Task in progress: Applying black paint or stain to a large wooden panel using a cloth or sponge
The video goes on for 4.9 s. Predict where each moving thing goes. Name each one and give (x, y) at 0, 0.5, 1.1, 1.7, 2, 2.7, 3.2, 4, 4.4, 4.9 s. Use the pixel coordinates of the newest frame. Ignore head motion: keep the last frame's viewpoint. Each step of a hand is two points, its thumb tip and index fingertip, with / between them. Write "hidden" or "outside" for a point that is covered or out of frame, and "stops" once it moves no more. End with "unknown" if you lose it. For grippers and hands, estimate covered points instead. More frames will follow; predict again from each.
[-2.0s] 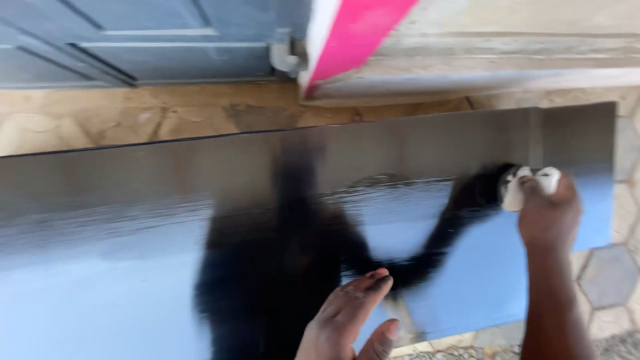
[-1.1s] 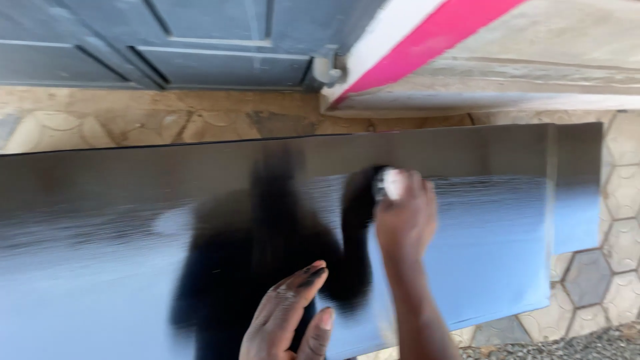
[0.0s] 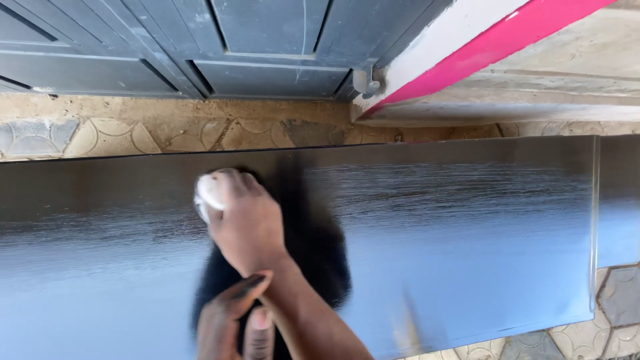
paint-stained white cloth pad: (209, 195) (525, 144) (506, 131) (155, 237) outside outside outside outside (128, 353) (132, 351)
purple can of black paint: hidden hidden hidden hidden (278, 357) (300, 319) (207, 346) outside stops
left hand: (261, 314)/(266, 277) (515, 249)/(489, 216) (477, 288)/(454, 256) outside outside (275, 346)/(280, 332) outside outside outside outside
right hand: (205, 204)/(214, 182) (524, 153)/(533, 137) (500, 123)/(507, 123) (154, 228)/(170, 212) outside outside outside outside (125, 350)/(131, 354) (130, 353)/(139, 346)

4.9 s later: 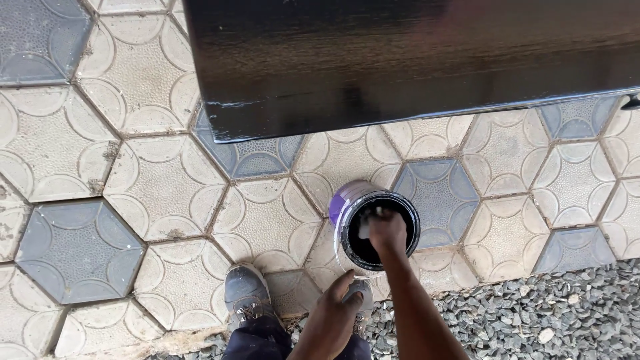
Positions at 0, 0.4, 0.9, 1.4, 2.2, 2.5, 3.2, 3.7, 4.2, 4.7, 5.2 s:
paint-stained white cloth pad: (369, 221) (368, 235) (374, 237) (368, 236) outside outside (352, 100) outside outside outside outside
left hand: (359, 292)/(353, 269) (357, 290)/(350, 268) (353, 289)/(347, 268) (349, 286)/(343, 267) outside unknown
right hand: (373, 221)/(371, 217) (379, 221)/(371, 224) (383, 219)/(377, 228) (371, 215)/(372, 232) outside outside (315, 130)/(347, 80) outside outside outside outside

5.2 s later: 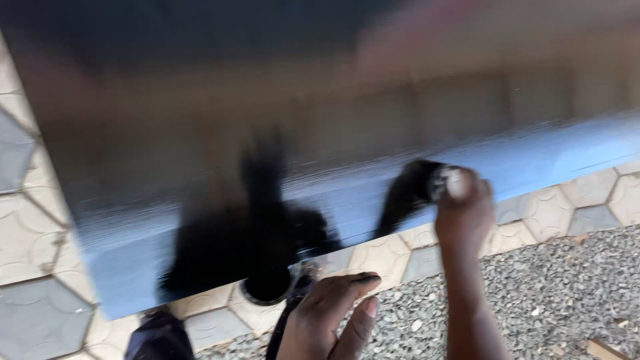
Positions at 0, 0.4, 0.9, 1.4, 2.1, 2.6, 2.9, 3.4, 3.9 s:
paint-stained white cloth pad: (448, 184) (560, 156) (196, 229) (184, 204) (568, 147) (280, 309) (263, 282) (270, 263) (272, 278)
left hand: (373, 305)/(377, 279) (452, 290)/(448, 274) outside/(207, 352) outside/(115, 351) (443, 296)/(437, 278) outside/(258, 349) outside/(233, 340) (239, 357)/(239, 329) (238, 356)/(236, 330)
right hand: (449, 192)/(458, 172) (560, 150)/(570, 149) (194, 224)/(206, 213) (183, 221)/(191, 196) (585, 160)/(574, 142) (283, 304)/(283, 296) (263, 284)/(266, 280) (270, 258)/(274, 262) (282, 270)/(273, 269)

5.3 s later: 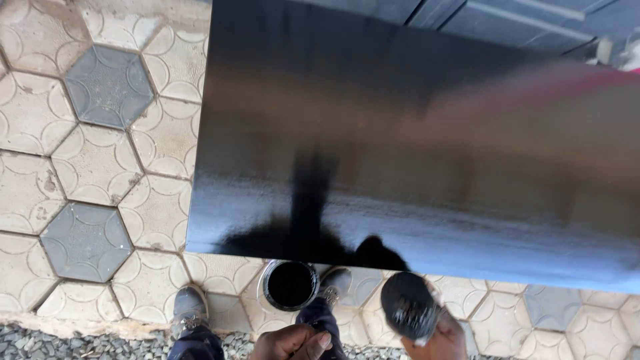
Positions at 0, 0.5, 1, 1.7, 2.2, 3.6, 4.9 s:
paint-stained white cloth pad: hidden (417, 179) (387, 158) (527, 205) (503, 212) (590, 219) (613, 211)
left hand: (325, 334)/(321, 352) (337, 299)/(357, 274) (255, 241)/(278, 232) (400, 245)/(413, 237) (430, 252)/(434, 245) (493, 237)/(490, 230) (508, 209)/(499, 199)

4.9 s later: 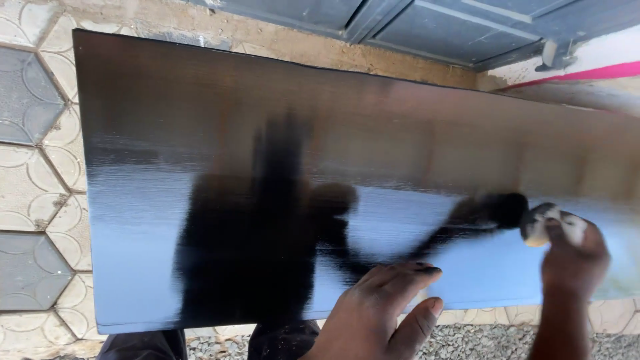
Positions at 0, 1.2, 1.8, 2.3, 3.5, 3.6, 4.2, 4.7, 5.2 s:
paint-stained white cloth pad: (548, 225) (101, 335) outside outside (181, 340) (176, 344) (234, 325) (252, 297) (255, 274)
left hand: (431, 304)/(431, 268) outside outside outside outside outside outside outside/(232, 350) (237, 355)/(242, 336)
right hand: (541, 216)/(553, 218) (96, 346)/(124, 321) outside outside (180, 359)/(185, 353) outside/(175, 358) (234, 328)/(244, 325) (252, 297)/(260, 292) (256, 274)/(256, 275)

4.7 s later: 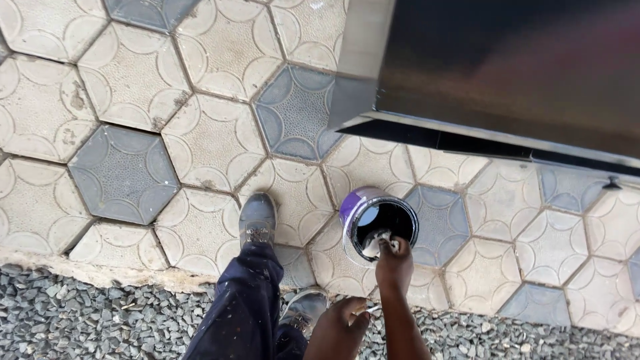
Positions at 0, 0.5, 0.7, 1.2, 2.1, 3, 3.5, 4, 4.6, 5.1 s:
paint-stained white cloth pad: (380, 243) (375, 221) (374, 219) (374, 234) (374, 241) (374, 235) (464, 287) outside outside outside
left hand: (367, 316)/(366, 300) (379, 305)/(375, 286) (375, 308)/(372, 287) (373, 301)/(368, 288) (369, 296)/(364, 285) (370, 295)/(367, 285) (399, 320)/(400, 312) (540, 179)/(526, 189) outside outside
right hand: (383, 240)/(389, 238) (378, 221)/(374, 224) (373, 220)/(371, 225) (389, 230)/(379, 227) (376, 223)/(375, 226) (380, 218)/(375, 226) (480, 289)/(468, 266) outside outside outside

